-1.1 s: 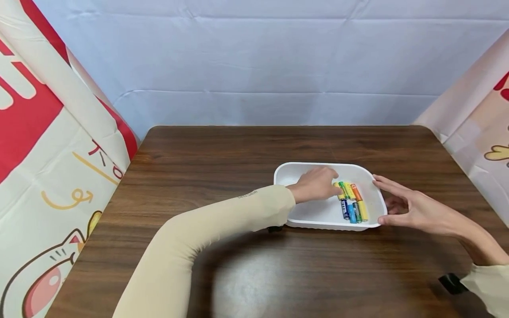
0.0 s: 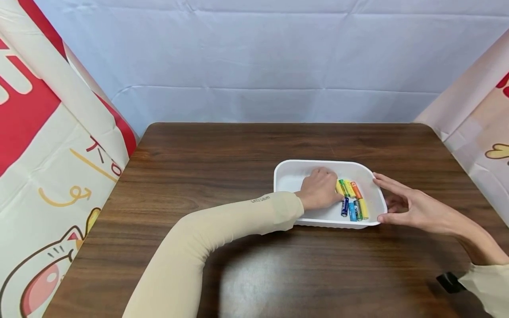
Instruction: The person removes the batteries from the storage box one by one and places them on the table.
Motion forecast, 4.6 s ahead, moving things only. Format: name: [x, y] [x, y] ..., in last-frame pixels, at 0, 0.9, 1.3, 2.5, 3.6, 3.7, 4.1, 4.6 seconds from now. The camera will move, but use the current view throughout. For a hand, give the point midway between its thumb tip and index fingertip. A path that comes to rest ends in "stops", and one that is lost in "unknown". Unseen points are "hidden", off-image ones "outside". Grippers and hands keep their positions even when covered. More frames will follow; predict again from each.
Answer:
yellow battery: [339, 188] [320, 170] [273, 167] [257, 184] stops
left hand: [343, 192] [326, 175] [281, 170] [263, 186] [263, 184] [263, 184] [270, 170] [317, 183]

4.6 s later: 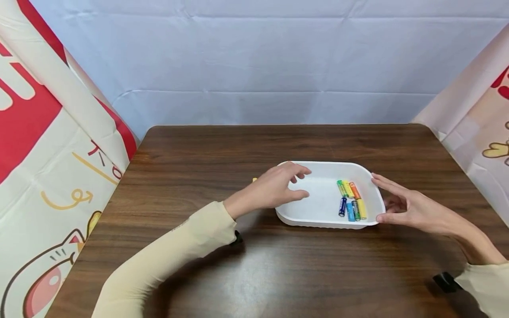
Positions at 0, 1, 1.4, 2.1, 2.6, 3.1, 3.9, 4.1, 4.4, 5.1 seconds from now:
dark blue battery: [343, 207] [343, 207] [343, 206] [341, 205] [334, 195] [299, 170] [242, 177] [244, 181] [246, 184] [247, 186]
left hand: [314, 183] [351, 205] [352, 206] [349, 209] [341, 197] [307, 174] [251, 180] [251, 184] [253, 186] [254, 189]

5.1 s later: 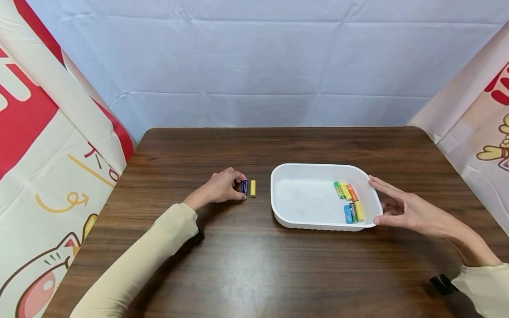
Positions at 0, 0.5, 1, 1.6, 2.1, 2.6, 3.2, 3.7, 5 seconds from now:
light blue battery: [348, 214] [348, 214] [348, 214] [348, 214] [348, 214] [348, 214] [348, 214] [348, 212] [338, 192]
left hand: [252, 191] [252, 188] [252, 184] [277, 177] [323, 196] [346, 207] [354, 213] [355, 214] [343, 195]

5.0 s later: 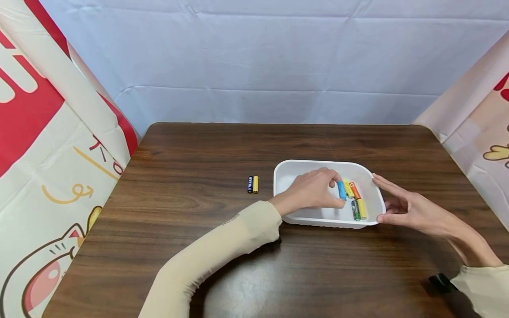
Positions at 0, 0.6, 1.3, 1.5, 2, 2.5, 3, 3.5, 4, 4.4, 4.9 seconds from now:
light blue battery: [341, 190] [274, 166] [241, 179] [241, 181] stops
left hand: [345, 193] [280, 169] [247, 181] [247, 184] [248, 185] [248, 185] [246, 182] [260, 172] [297, 174] [323, 178] [345, 181]

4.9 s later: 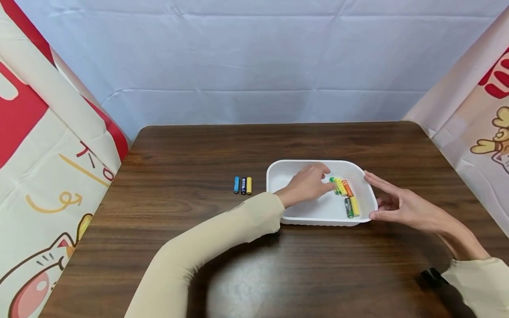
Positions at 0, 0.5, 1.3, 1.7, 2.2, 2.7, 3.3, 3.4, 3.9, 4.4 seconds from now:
green battery: [335, 185] [335, 185] [335, 187] [336, 187] [339, 182] [310, 169] [249, 168] [242, 171] [232, 180] [230, 184]
left hand: [338, 179] [339, 181] [340, 189] [340, 193] [345, 185] [316, 172] [255, 171] [248, 173] [236, 181] [236, 184]

